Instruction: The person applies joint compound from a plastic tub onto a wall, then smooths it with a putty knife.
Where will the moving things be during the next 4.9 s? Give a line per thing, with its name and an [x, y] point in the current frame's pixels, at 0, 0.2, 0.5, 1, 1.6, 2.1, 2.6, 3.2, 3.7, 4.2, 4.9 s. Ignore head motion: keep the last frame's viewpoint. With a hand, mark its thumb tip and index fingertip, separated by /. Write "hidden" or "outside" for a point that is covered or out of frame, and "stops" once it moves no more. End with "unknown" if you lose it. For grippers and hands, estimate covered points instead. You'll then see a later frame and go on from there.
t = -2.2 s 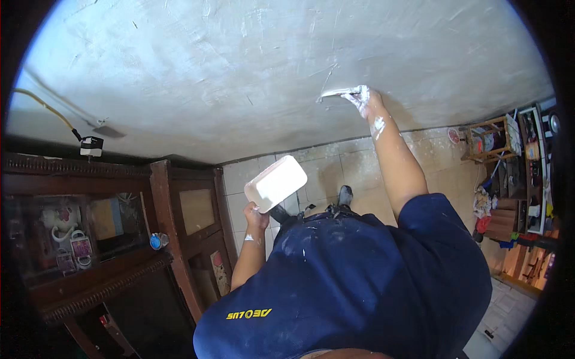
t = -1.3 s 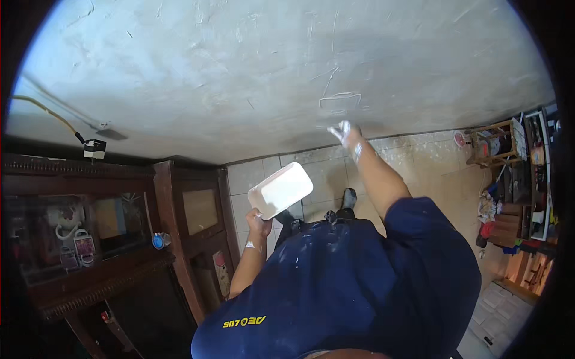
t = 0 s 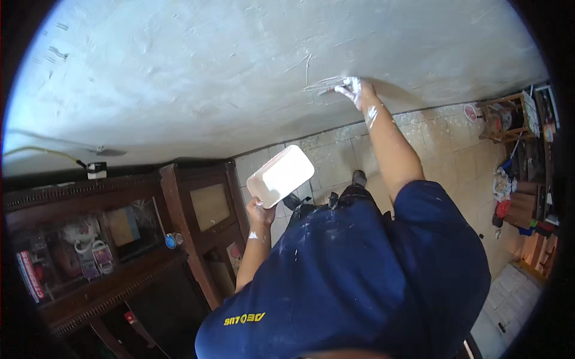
white rectangular plastic tub: [280, 177] [286, 173] [285, 173] [279, 178] [288, 142] [276, 153] [275, 171] [283, 139] [278, 150] [255, 179] [242, 172]
red putty knife: [331, 87] [330, 84] [327, 126] [317, 78] [305, 152] [358, 124] [343, 93] [295, 127] [318, 164] [323, 103] [375, 81]
left hand: [259, 194]/[266, 183] [266, 192]/[272, 182] [266, 194]/[272, 182] [260, 198]/[266, 186] [270, 161]/[279, 147] [256, 173]/[262, 160] [257, 191]/[262, 178] [264, 158]/[271, 143] [259, 171]/[265, 157] [242, 202]/[243, 186] [222, 189]/[230, 176]
right hand: [349, 78]/[345, 79] [351, 77]/[346, 80] [338, 124]/[332, 125] [334, 72]/[326, 72] [315, 164]/[313, 156] [366, 133]/[363, 131] [351, 90]/[348, 89] [322, 145]/[315, 133] [345, 172]/[339, 165] [331, 98]/[328, 97] [378, 90]/[376, 88]

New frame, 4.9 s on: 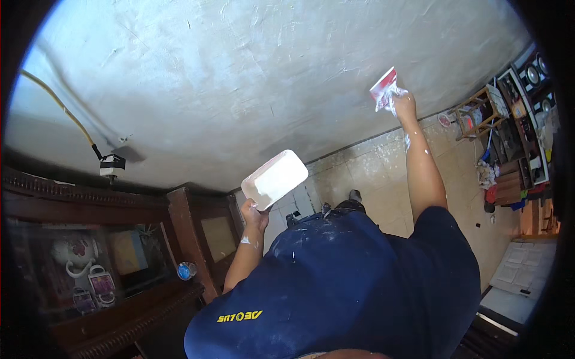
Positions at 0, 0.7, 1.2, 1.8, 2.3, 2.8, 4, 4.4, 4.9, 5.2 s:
white rectangular plastic tub: [275, 180] [275, 175] [286, 155] [291, 167] [270, 178] [299, 157] [349, 160] [332, 203] [312, 242] [311, 238]
red putty knife: [385, 87] [303, 116] [354, 148] [380, 68] [346, 107] [333, 159] [387, 123] [348, 84] [326, 127] [332, 80]
left hand: [255, 199]/[260, 187] [256, 194]/[260, 180] [273, 174]/[275, 162] [278, 189]/[279, 175] [253, 196]/[257, 184] [286, 175]/[291, 163] [334, 178]/[333, 166] [320, 226]/[318, 211] [304, 266]/[301, 252] [305, 263]/[301, 249]
right hand: [388, 93]/[385, 93] [318, 130]/[315, 122] [376, 162]/[368, 153] [383, 86]/[386, 69] [345, 125]/[348, 111] [342, 177]/[333, 166] [403, 122]/[398, 123] [360, 97]/[355, 91] [333, 129]/[330, 128] [343, 89]/[339, 87]

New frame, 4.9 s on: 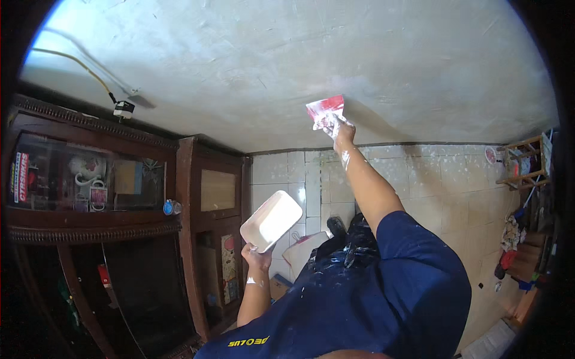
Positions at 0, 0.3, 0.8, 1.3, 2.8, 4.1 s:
white rectangular plastic tub: [271, 222] [271, 218] [280, 209] [285, 191] [272, 187] [276, 203]
red putty knife: [326, 111] [326, 59] [339, 122] [315, 195] [326, 152] [339, 91]
left hand: [252, 240]/[258, 226] [253, 237]/[257, 223] [262, 228]/[266, 216] [269, 211]/[273, 197] [261, 204]/[264, 193] [265, 220]/[267, 209]
right hand: [332, 115]/[331, 114] [337, 70]/[335, 68] [346, 129]/[346, 128] [330, 198]/[327, 197] [338, 158]/[335, 158] [347, 102]/[347, 100]

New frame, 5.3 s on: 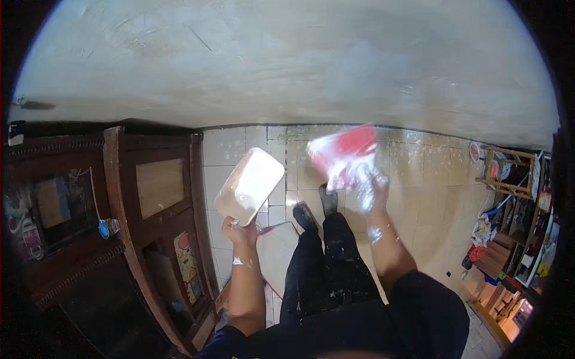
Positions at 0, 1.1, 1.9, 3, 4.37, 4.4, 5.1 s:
white rectangular plastic tub: [250, 187] [262, 186] [225, 199] [222, 159] [211, 180] [207, 182] [227, 186]
red putty knife: [344, 155] [287, 201] [346, 97] [392, 89] [269, 119] [257, 133] [353, 180]
left hand: [232, 214]/[233, 195] [243, 219]/[246, 199] [206, 233]/[210, 202] [198, 180]/[209, 161] [186, 210]/[192, 185] [185, 210]/[192, 185] [194, 221]/[203, 191]
right hand: [360, 169]/[355, 170] [309, 208]/[305, 208] [358, 111]/[356, 108] [406, 111]/[403, 113] [302, 140]/[296, 134] [297, 154]/[291, 146] [388, 225]/[394, 198]

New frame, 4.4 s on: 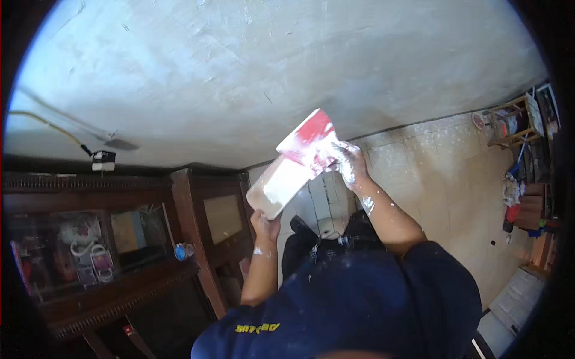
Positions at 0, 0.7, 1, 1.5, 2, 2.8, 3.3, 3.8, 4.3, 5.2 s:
white rectangular plastic tub: [277, 187] [295, 178] [304, 180] [300, 185] [313, 204] [306, 196] [310, 206] [327, 183] [340, 171] [273, 169]
red putty knife: [308, 141] [358, 144] [313, 169] [284, 177] [294, 198] [283, 185] [291, 203] [347, 164] [374, 167] [282, 152]
left hand: [265, 208]/[265, 192] [277, 205]/[279, 187] [282, 201]/[290, 183] [270, 193]/[286, 181] [279, 197]/[298, 194] [274, 196]/[292, 189] [275, 205]/[294, 198] [295, 193]/[309, 181] [312, 189]/[321, 175] [251, 188]/[261, 173]
right hand: [331, 146]/[327, 144] [384, 162]/[381, 148] [338, 168]/[328, 155] [298, 174]/[298, 167] [303, 204]/[305, 194] [294, 193]/[293, 184] [300, 208]/[300, 201] [361, 159]/[358, 152] [391, 162]/[384, 159] [308, 162]/[304, 153]

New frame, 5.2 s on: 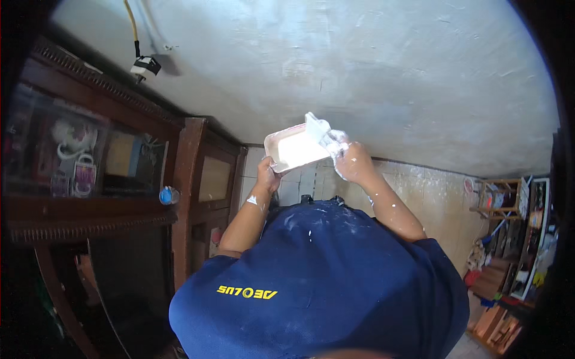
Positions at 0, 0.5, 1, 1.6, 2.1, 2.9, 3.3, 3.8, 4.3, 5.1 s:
white rectangular plastic tub: [297, 147] [281, 130] [277, 127] [276, 125] [261, 126] [231, 134] [233, 142] [249, 125] [245, 129] [258, 143]
red putty knife: [321, 133] [286, 153] [292, 143] [263, 138] [277, 126] [333, 101] [336, 85] [249, 129] [283, 108] [242, 128]
left hand: [272, 156]/[283, 147] [256, 133]/[267, 130] [253, 131]/[263, 127] [250, 125]/[262, 121] [242, 131]/[253, 127] [204, 147]/[215, 136] [204, 155]/[215, 143] [224, 138]/[236, 128] [218, 140]/[230, 131] [221, 152]/[238, 143]
right hand: [339, 149]/[338, 141] [290, 177]/[293, 178] [301, 151]/[297, 150] [268, 162]/[269, 155] [290, 141]/[285, 137] [343, 105]/[335, 103] [350, 89]/[341, 88] [267, 151]/[262, 134] [299, 123]/[295, 113] [258, 129]/[258, 129]

